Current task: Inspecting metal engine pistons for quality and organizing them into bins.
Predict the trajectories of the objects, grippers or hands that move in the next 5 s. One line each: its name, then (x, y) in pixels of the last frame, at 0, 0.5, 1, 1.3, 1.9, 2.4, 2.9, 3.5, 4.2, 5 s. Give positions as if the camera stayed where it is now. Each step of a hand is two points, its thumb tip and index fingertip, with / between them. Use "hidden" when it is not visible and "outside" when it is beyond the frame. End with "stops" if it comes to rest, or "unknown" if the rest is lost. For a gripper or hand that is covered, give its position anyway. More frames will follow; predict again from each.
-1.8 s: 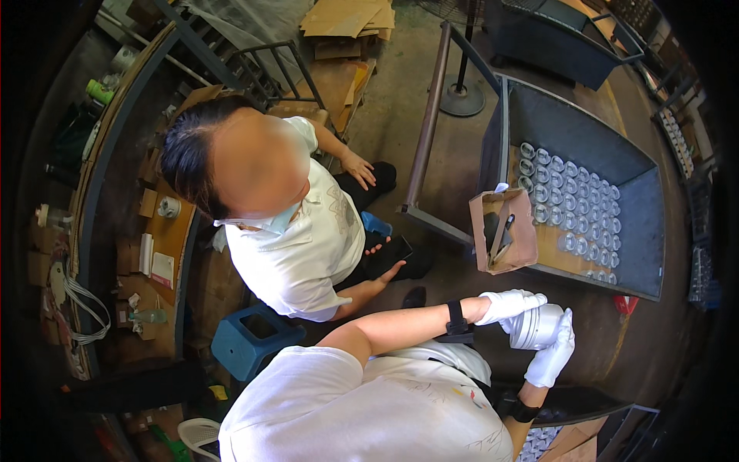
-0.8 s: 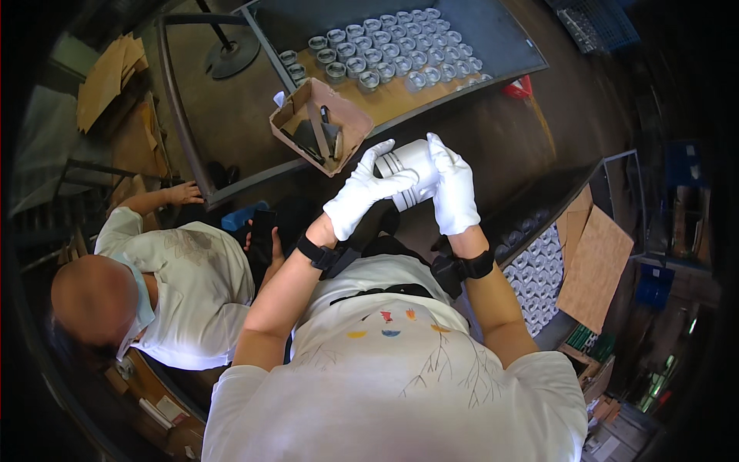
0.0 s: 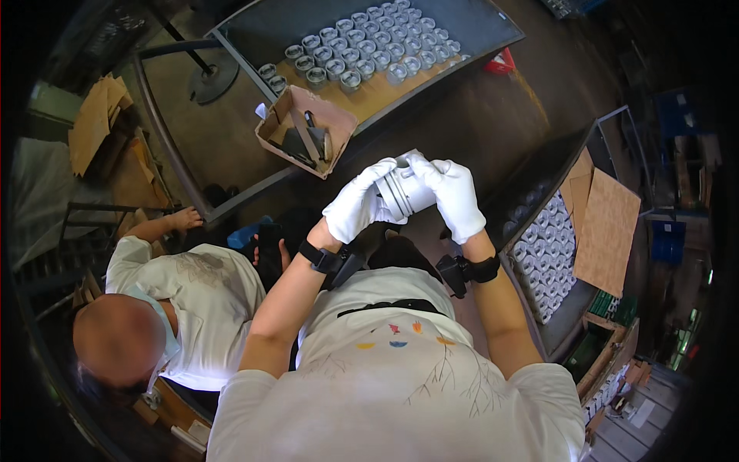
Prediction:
silver metal piston: (405, 188) (410, 191) (403, 216) (393, 218) (406, 219) (416, 216) (419, 215) (427, 213) (418, 215) (422, 223)
left hand: (385, 163)/(403, 165) (389, 174)/(409, 175) (376, 194)/(407, 195) (366, 196)/(400, 201) (378, 193)/(417, 206) (389, 201)/(415, 205) (399, 213)/(418, 215) (417, 241)/(426, 212) (392, 197)/(421, 196) (405, 213)/(423, 206)
right hand: (417, 164)/(412, 175) (424, 164)/(417, 164) (430, 202)/(428, 200) (417, 207)/(422, 204) (417, 212)/(430, 214) (421, 193)/(433, 207) (425, 189)/(430, 203) (432, 193)/(436, 203) (421, 181)/(417, 191) (434, 203)/(429, 203)

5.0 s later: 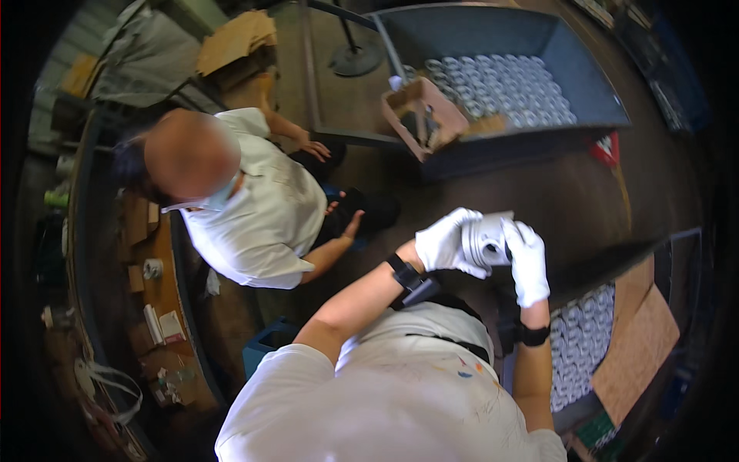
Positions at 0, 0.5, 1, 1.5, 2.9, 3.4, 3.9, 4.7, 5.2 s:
silver metal piston: (488, 240) (423, 218) (413, 224) (419, 245) (442, 270) (448, 267) (450, 264) (456, 265) (471, 288)
left hand: (479, 220)/(495, 226) (418, 193)/(443, 198) (410, 187)/(441, 192) (424, 201)/(452, 213) (444, 230)/(459, 246) (446, 237)/(464, 241) (447, 228)/(465, 228) (443, 252)/(468, 233) (432, 296)/(471, 273)
right hand: (506, 227)/(501, 228) (442, 236)/(433, 221) (467, 251)/(468, 248) (459, 261)/(461, 259) (451, 264)/(469, 250) (461, 263)/(474, 253) (462, 264)/(469, 255) (461, 273)/(458, 264) (479, 297)/(472, 288)

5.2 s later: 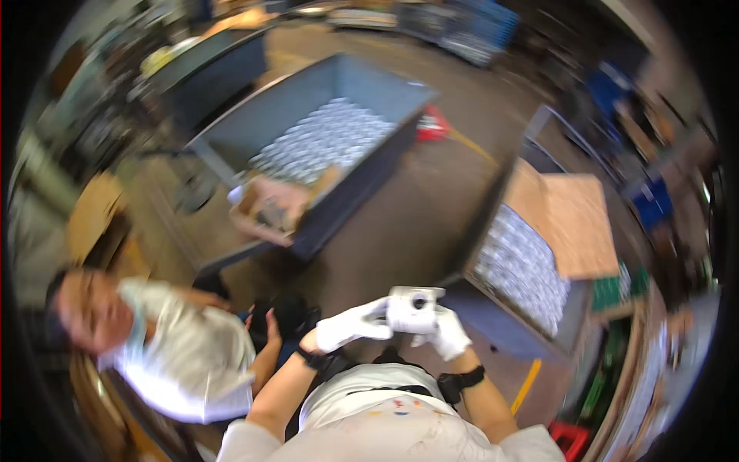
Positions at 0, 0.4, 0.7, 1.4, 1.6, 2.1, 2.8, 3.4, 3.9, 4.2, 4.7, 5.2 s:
silver metal piston: (412, 310) (406, 301) (397, 302) (412, 300) (382, 305) (317, 347) (353, 348) (408, 335) (416, 328) (427, 331) (430, 345) (437, 344)
left hand: (391, 336)/(403, 300) (385, 325)/(390, 296) (381, 331)/(379, 301) (381, 318)/(392, 294) (346, 300)/(371, 302) (288, 325)/(323, 325) (335, 325)/(356, 321) (282, 343)/(299, 343) (259, 400)/(275, 405) (281, 396)/(291, 399) (281, 390)/(291, 393) (281, 390)/(291, 392)
right hand: (423, 310)/(413, 309) (415, 299)/(404, 298) (406, 290)/(394, 293) (424, 293)/(414, 290) (395, 296)/(387, 286) (323, 332)/(308, 316) (369, 340)/(367, 324) (415, 326)/(419, 323) (423, 321)/(426, 317) (434, 327)/(436, 323) (435, 342)/(436, 338) (440, 342)/(441, 338)

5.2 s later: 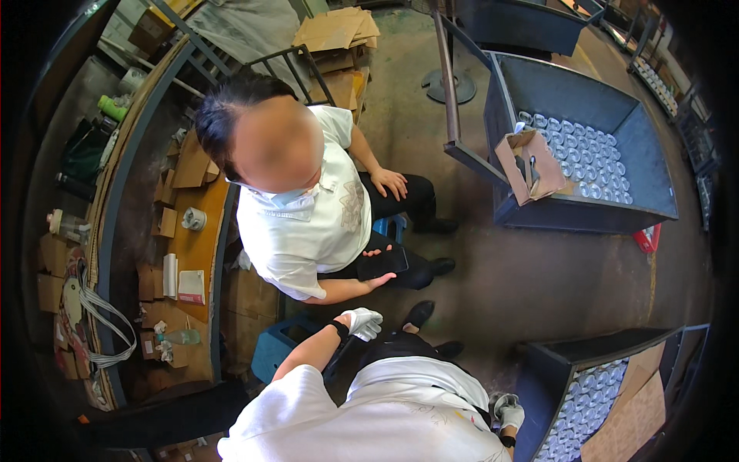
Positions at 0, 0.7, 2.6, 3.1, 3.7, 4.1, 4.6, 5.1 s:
left hand: (380, 316)/(382, 324) (378, 316)/(380, 325) (352, 284)/(353, 293) (372, 298)/(376, 306) (360, 319)/(363, 326) (365, 318)/(368, 325) stops

